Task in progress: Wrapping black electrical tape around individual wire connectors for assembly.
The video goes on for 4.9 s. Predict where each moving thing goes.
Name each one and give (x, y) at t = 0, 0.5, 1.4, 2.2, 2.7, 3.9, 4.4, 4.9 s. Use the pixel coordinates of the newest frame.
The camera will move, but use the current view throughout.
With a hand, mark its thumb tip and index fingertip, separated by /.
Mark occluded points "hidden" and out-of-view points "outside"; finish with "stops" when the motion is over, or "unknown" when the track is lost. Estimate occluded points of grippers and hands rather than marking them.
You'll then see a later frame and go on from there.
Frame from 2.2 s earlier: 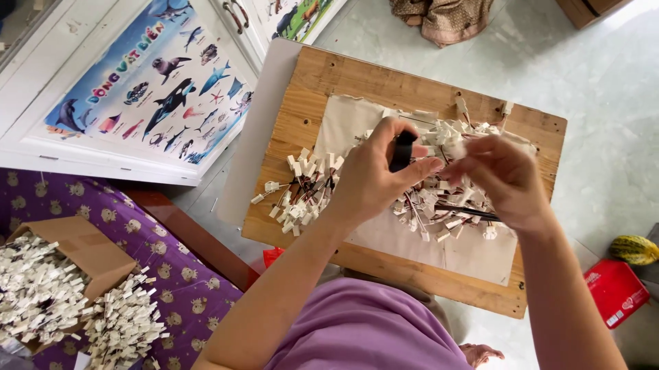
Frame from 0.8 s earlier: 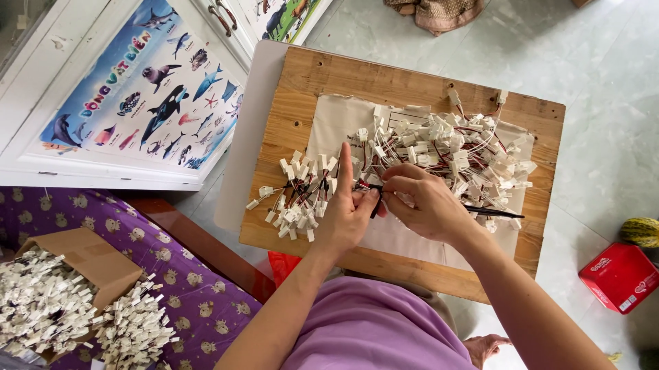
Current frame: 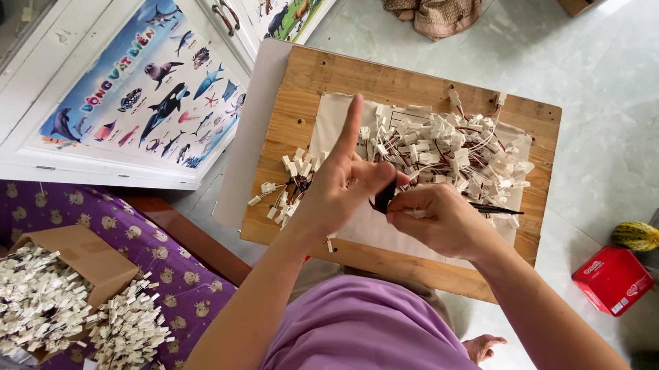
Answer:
black electrical tape roll: (385, 195) (387, 190) (364, 204) (319, 203) (305, 196) (347, 163) (365, 198) (377, 204)
wire with white connectors: (393, 209) (376, 202) (364, 186) (340, 202) (329, 212) hidden hidden hidden
wire with white connectors: hidden hidden hidden hidden hidden (368, 180) (374, 187) (380, 186)
left hand: (378, 164)/(349, 95) (328, 147)/(326, 112) (363, 208)/(345, 173) (317, 198)/(321, 193) (327, 198)/(310, 184) (357, 181)/(349, 153) (366, 207)/(339, 148) (380, 191)/(340, 144)
right hand: (392, 219)/(389, 219) (400, 219)/(395, 223) (380, 198)/(380, 196) (351, 214)/(342, 205) (333, 217)/(329, 214) (377, 188)/(378, 182) (389, 194)/(386, 199) (389, 202)/(384, 206)

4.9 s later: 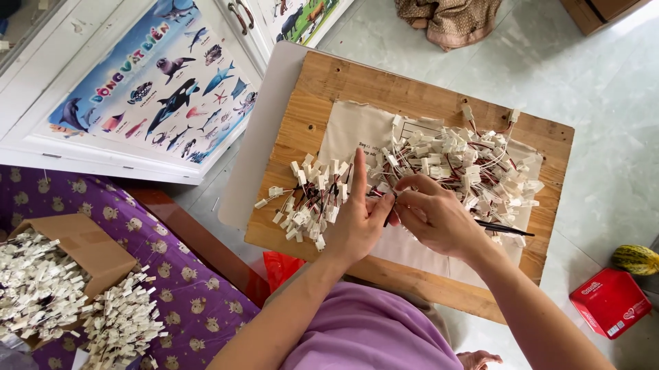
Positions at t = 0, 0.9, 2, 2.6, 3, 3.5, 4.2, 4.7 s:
black electrical tape roll: (389, 213) (413, 202) (377, 213) (384, 210) (402, 216) (391, 220) (357, 244) (344, 262)
wire with white connectors: (393, 195) (419, 210) (387, 219) (398, 221) (414, 222) (379, 201) (377, 229) (353, 240)
left hand: (393, 200)/(355, 149) (410, 221)/(376, 116) (387, 198)/(360, 133) (387, 200)/(359, 133) (393, 218)/(386, 151) (336, 189)/(329, 180) (367, 245)/(374, 202) (357, 244)/(354, 254)
right hand: (401, 212)/(395, 215) (410, 224)/(401, 219) (385, 230)/(381, 231) (393, 218)/(378, 215) (402, 216)/(388, 212) (407, 215)/(391, 191) (373, 230)/(366, 227) (359, 254)/(357, 235)

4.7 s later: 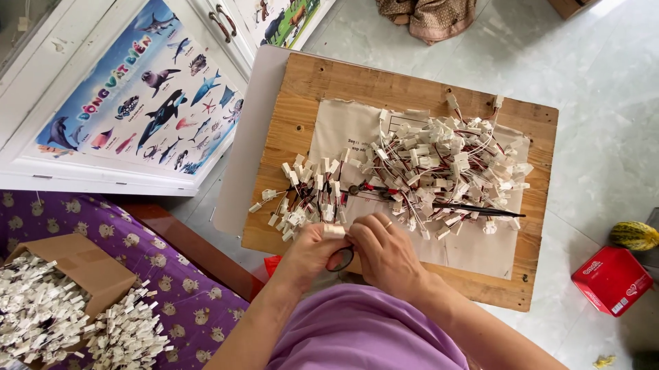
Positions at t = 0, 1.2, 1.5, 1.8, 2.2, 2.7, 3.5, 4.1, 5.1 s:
black electrical tape roll: (340, 258) (309, 192) (306, 168) (342, 176) (391, 195) (360, 174) (339, 172) (345, 188) (386, 195)
wire with white connectors: (347, 235) (334, 218) (330, 208) hidden hidden hidden hidden hidden hidden
wire with white connectors: hidden hidden hidden (460, 173) (500, 151) (418, 186) (373, 183) (376, 187) (394, 189)
left hand: (351, 239)/(349, 249) (337, 197)/(322, 181) (336, 178)/(308, 157) (368, 177)/(348, 159) (423, 210)/(405, 182) (385, 179)/(375, 164) (371, 177)/(352, 162) (341, 194)/(343, 169) (376, 180)/(335, 146)
right hand: (353, 248)/(350, 229) (378, 221)/(354, 205) (457, 156)/(468, 141) (459, 173)/(467, 175) (537, 119)/(526, 128) (473, 156)/(459, 164) (385, 189)/(387, 182) (393, 199)/(392, 195) (398, 191)/(395, 188)

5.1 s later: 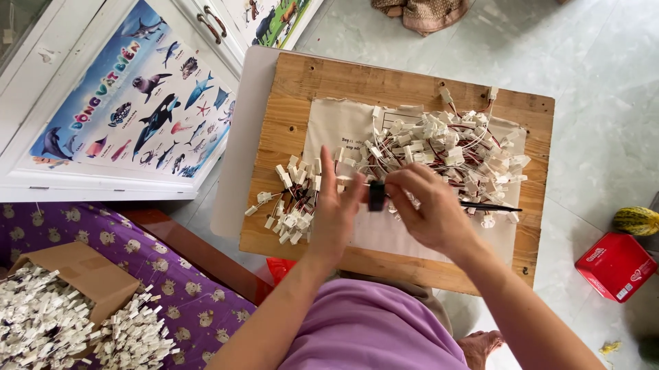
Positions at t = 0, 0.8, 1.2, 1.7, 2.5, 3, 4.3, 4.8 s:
black electrical tape roll: (376, 195) (374, 203) (379, 218) (356, 222) (327, 184) (290, 181) (319, 185) (371, 208)
wire with white connectors: (383, 189) (368, 210) (377, 196) (368, 206) (357, 206) (311, 198) hidden hidden
wire with white connectors: (490, 107) (490, 107) (490, 107) (490, 107) (490, 107) (481, 112) (353, 196) (365, 195)
left hand: (363, 182)/(322, 148) (325, 168)/(330, 144) (380, 253)/(355, 194) (366, 222)/(367, 192) (355, 191)/(341, 172) (315, 188)/(291, 167) (342, 185)/(323, 175) (373, 206)/(336, 154)
right hand: (387, 191)/(385, 187) (390, 218)/(388, 223) (398, 202)/(393, 208) (372, 214)/(367, 203) (356, 221)/(354, 222) (487, 84)/(491, 94) (372, 193)/(373, 185) (384, 198)/(380, 192)

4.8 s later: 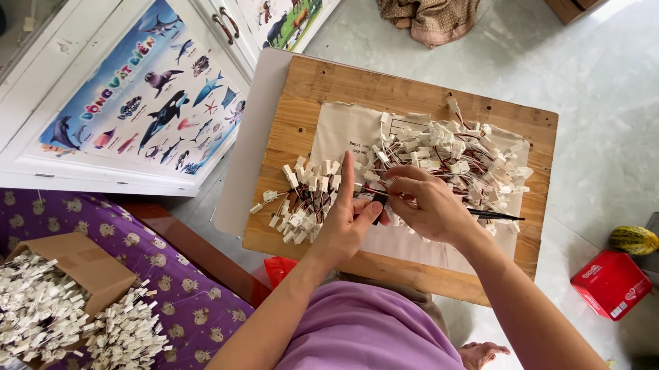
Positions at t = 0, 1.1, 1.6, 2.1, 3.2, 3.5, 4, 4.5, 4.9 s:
black electrical tape roll: (378, 209) (385, 199) (394, 218) (394, 220) (343, 245) (335, 206) (304, 182) (319, 187) (305, 178)
wire with white connectors: (377, 193) (384, 210) (412, 214) (390, 203) (376, 212) (366, 232) (324, 213) hidden hidden
wire with white connectors: hidden hidden hidden hidden hidden hidden (392, 163) (361, 172) (328, 198)
left hand: (380, 207)/(346, 154) (341, 155)/(346, 138) (371, 210)/(340, 152) (402, 255)/(372, 171) (348, 234)/(354, 239) (357, 211)/(346, 196) (326, 187)/(308, 171) (339, 184)/(326, 179) (321, 189)/(306, 168)
right hand: (391, 200)/(387, 194) (398, 221)/(391, 219) (414, 209)/(407, 210) (412, 212)/(407, 213) (379, 216)/(375, 205) (366, 230)/(359, 227) (395, 157)/(384, 146) (362, 168)/(360, 168) (379, 168)/(383, 161)

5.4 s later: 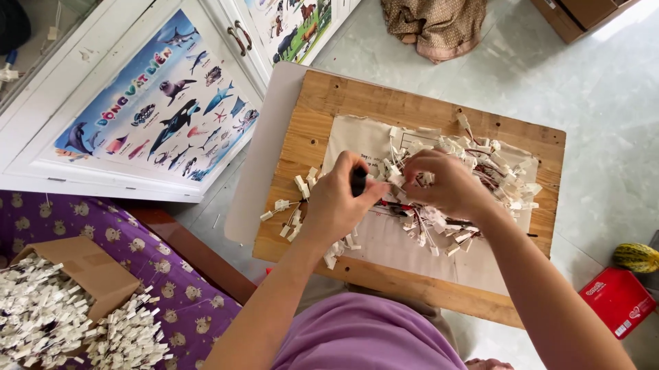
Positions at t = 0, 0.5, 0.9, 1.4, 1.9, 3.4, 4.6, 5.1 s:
black electrical tape roll: (358, 181) (346, 190) (354, 208) (392, 212) (392, 215) (401, 238) (359, 256) (362, 206)
wire with white connectors: (397, 188) (382, 200) (383, 208) (398, 207) (401, 206) (391, 221) (404, 219) (391, 243)
left hand: (385, 186)/(362, 172) (371, 192)/(353, 183) (351, 209)/(355, 195) (391, 214)/(358, 164) (390, 204)/(355, 167) (414, 271)/(384, 190) (367, 238)/(371, 245) (385, 212)/(371, 191)
right hand: (401, 198)/(407, 193) (397, 205)/(392, 198) (401, 216)/(400, 211) (402, 215)/(402, 214) (406, 215)/(405, 207) (410, 230)/(404, 235) (407, 222)/(406, 213) (388, 229)/(375, 221)

